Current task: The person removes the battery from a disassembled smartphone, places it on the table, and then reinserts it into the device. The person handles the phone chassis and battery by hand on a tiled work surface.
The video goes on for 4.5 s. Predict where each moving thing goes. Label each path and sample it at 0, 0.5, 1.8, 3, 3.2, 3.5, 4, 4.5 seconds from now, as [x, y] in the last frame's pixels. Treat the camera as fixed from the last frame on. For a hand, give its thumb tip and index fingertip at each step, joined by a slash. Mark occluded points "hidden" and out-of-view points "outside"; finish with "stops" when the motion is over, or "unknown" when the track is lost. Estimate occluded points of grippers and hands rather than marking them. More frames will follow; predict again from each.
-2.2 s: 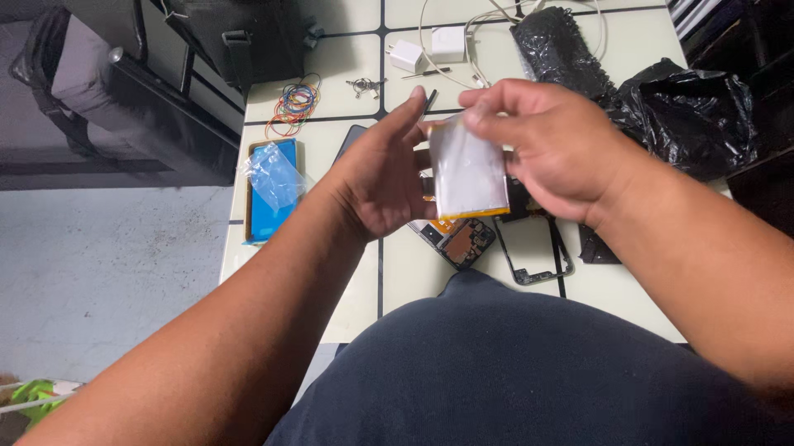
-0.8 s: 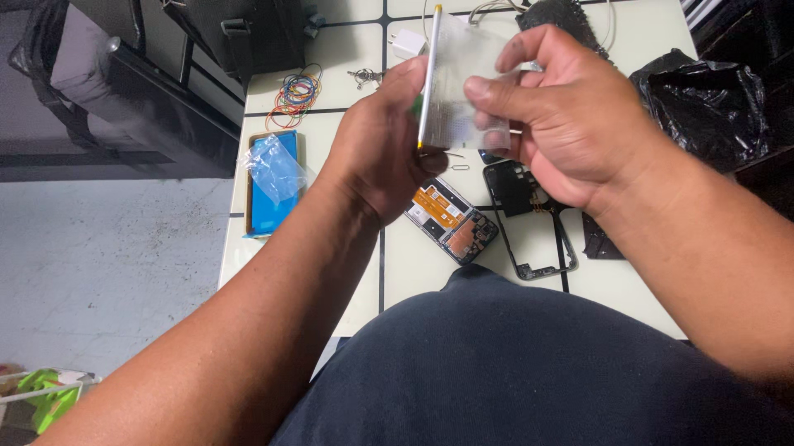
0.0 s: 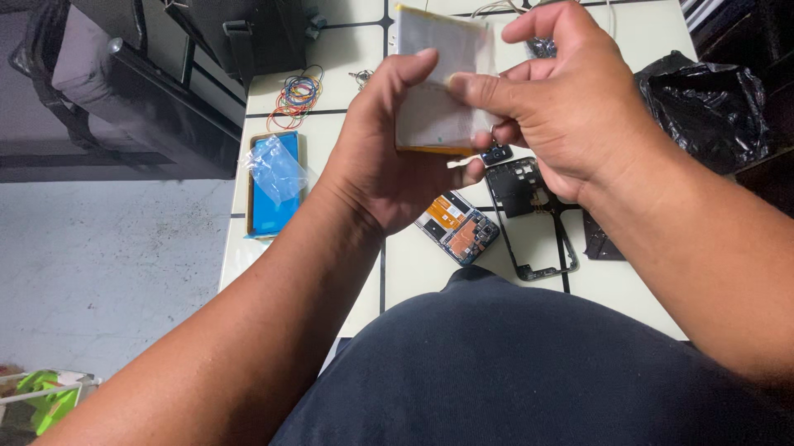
silver phone battery with yellow edges: [442, 81] [461, 99] [435, 95] [458, 144] [459, 147] [458, 156] [459, 135] [405, 166]
left hand: [422, 53]/[474, 75] [447, 98]/[466, 84] [415, 88]/[460, 94] [431, 138]/[421, 139] [435, 135]/[429, 134] [454, 158]/[447, 141] [450, 149]/[447, 133] [399, 176]/[395, 160]
right hand: [463, 83]/[505, 36] [495, 48]/[496, 56] [452, 120]/[438, 91] [484, 162]/[484, 158] [488, 168]/[492, 138] [472, 189]/[465, 181] [464, 170]/[463, 158] [476, 193]/[488, 201]

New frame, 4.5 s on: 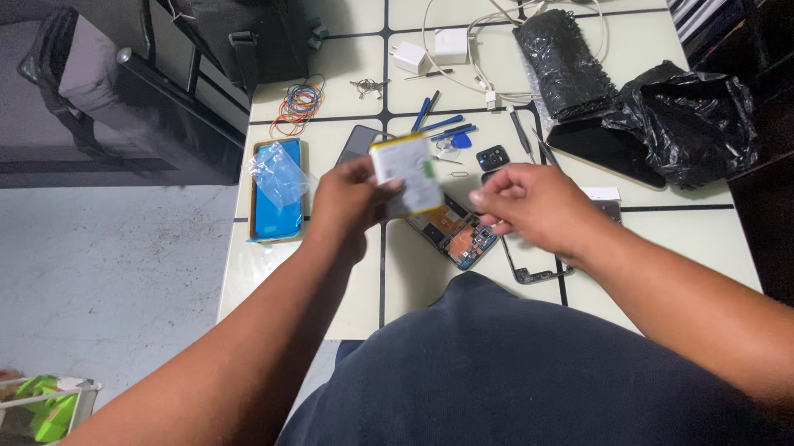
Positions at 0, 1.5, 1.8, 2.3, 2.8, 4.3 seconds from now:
silver phone battery with yellow edges: [406, 176] [401, 238] stops
opened smartphone chassis with screen: [452, 229] [452, 117] [450, 87] [470, 140] [466, 163] [454, 89]
left hand: [401, 185]/[396, 169] [429, 145]/[437, 153] [437, 108]/[439, 94] [398, 119]/[419, 127] [461, 169]/[457, 148] [415, 77]/[431, 47]
right hand: [477, 201]/[488, 209] [461, 202]/[515, 140] [463, 183]/[525, 98] [537, 100]/[550, 67] [500, 134]/[506, 104] [492, 118]/[508, 76]

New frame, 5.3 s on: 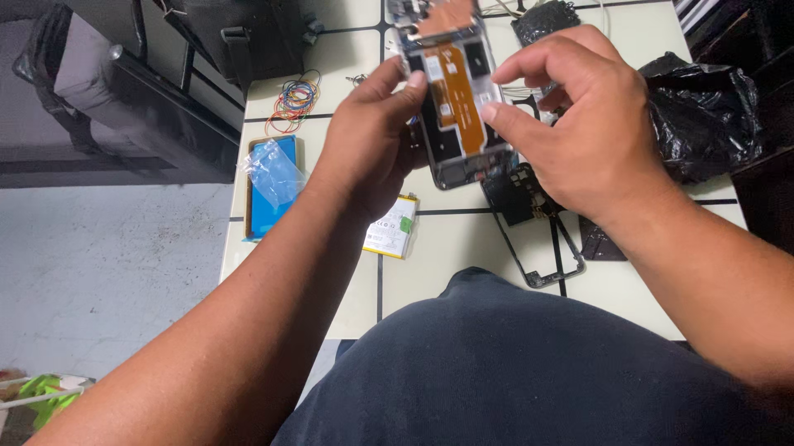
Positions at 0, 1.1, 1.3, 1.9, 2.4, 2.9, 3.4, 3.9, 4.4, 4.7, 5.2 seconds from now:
opened smartphone chassis with screen: [452, 89] [499, 126] [500, 127] [503, 134] [497, 125] [454, 104] [429, 68] [439, 69] [469, 80] [477, 76] [479, 84]
left hand: [421, 77]/[441, 65] [479, 106]/[497, 93] [481, 106]/[498, 95] [486, 117]/[496, 98] [476, 108]/[492, 93] [405, 64]/[468, 74] [362, 28]/[453, 29] [370, 28]/[444, 20] [456, 19]/[420, 4] [465, 30]/[442, 12] [504, 77]/[447, 27]
right hand: [487, 108]/[498, 80] [497, 93]/[501, 82] [494, 93]/[497, 82] [504, 102]/[518, 93] [498, 105]/[508, 90] [479, 90]/[488, 81] [426, 189]/[432, 132] [426, 174]/[433, 114] [460, 167]/[460, 96] [483, 158]/[475, 100] [493, 160]/[478, 104]

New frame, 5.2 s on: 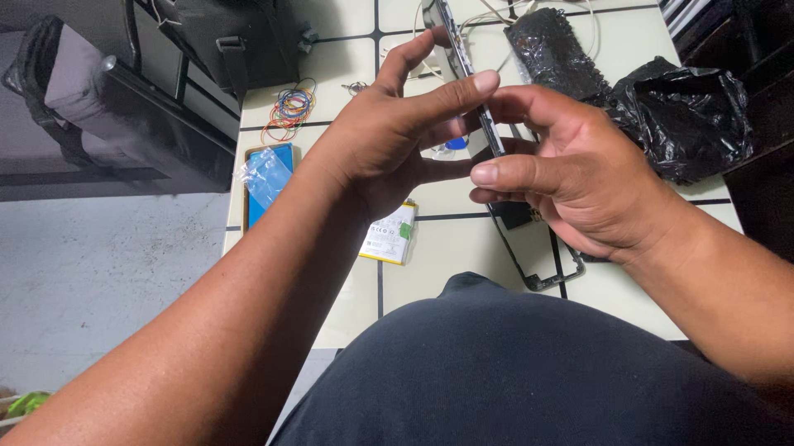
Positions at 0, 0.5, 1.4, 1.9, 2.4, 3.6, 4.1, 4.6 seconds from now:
opened smartphone chassis with screen: [469, 93] [479, 90] [474, 83] [471, 83] [477, 83] [487, 64] [483, 72] [468, 79]
left hand: [492, 87]/[436, 37] [493, 78]/[441, 36] [483, 108]/[443, 43] [480, 108]/[448, 43] [485, 111]/[447, 47] [457, 92]/[448, 50] [453, 107]/[453, 72] [455, 123]/[469, 83]
right hand: [484, 168]/[468, 112] [492, 158]/[473, 104] [493, 165]/[473, 120] [490, 168]/[469, 118] [493, 172]/[472, 121] [555, 104]/[508, 81] [533, 122]/[502, 80] [489, 166]/[476, 105]

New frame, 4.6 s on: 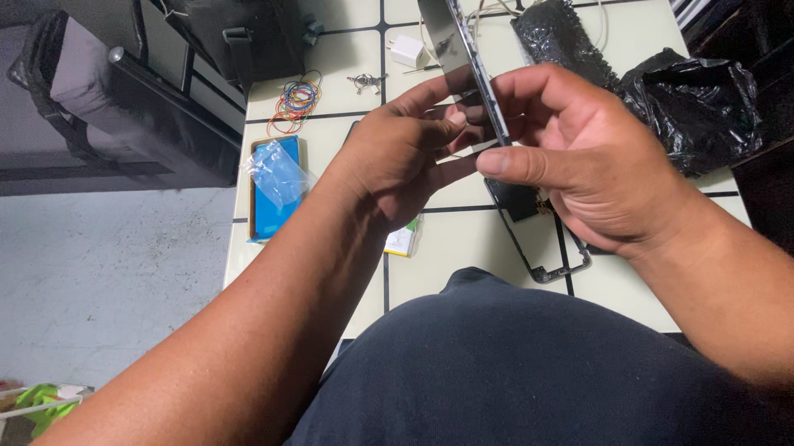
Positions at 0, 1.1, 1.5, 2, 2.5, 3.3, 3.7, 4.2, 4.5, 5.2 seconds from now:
opened smartphone chassis with screen: [473, 74] [476, 121] [514, 110] [512, 123] [510, 115] [528, 112] [531, 106] [524, 123] [523, 121] [512, 75]
left hand: [459, 119]/[473, 78] [434, 67]/[502, 109] [443, 74]/[506, 110] [484, 131]/[505, 110] [493, 123]/[511, 92] [503, 122]/[536, 69] [503, 104]/[531, 63] [507, 135]/[524, 94] [511, 142]/[518, 98] [519, 134]/[493, 75]
right hand: [494, 162]/[481, 100] [479, 146]/[521, 22] [495, 122]/[572, 15] [508, 139]/[544, 24] [494, 132]/[540, 30] [523, 116]/[572, 29] [522, 105]/[564, 12] [525, 137]/[550, 35] [510, 147]/[534, 43] [541, 81]/outside

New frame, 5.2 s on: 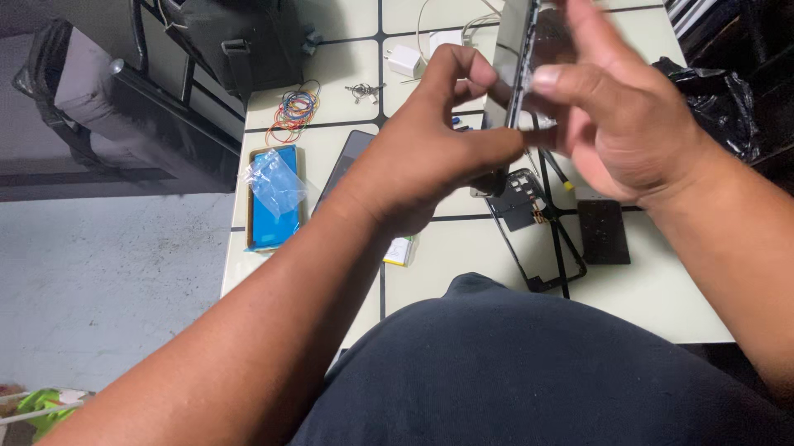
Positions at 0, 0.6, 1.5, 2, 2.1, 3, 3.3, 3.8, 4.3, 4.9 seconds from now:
opened smartphone chassis with screen: [512, 81] [515, 82] [497, 94] [417, 103] [422, 109] [486, 84] [469, 105] [458, 116] [442, 168] [415, 153]
left hand: [520, 140]/[494, 81] [529, 152]/[486, 79] [514, 141]/[468, 92] [419, 131]/[387, 105] [425, 139]/[391, 111] [443, 111]/[416, 75] [452, 83]/[469, 99] [440, 102]/[466, 128] [439, 138]/[465, 158] [411, 125]/[439, 142]
right hand: [541, 87]/outside [512, 126]/[488, 56] [496, 122]/[482, 62] [557, 183]/[559, 184] [548, 182]/[550, 187] [532, 106]/[487, 89] [494, 130]/[468, 110] [480, 177]/[466, 147] [493, 209]/[487, 197] [560, 173]/[568, 152]

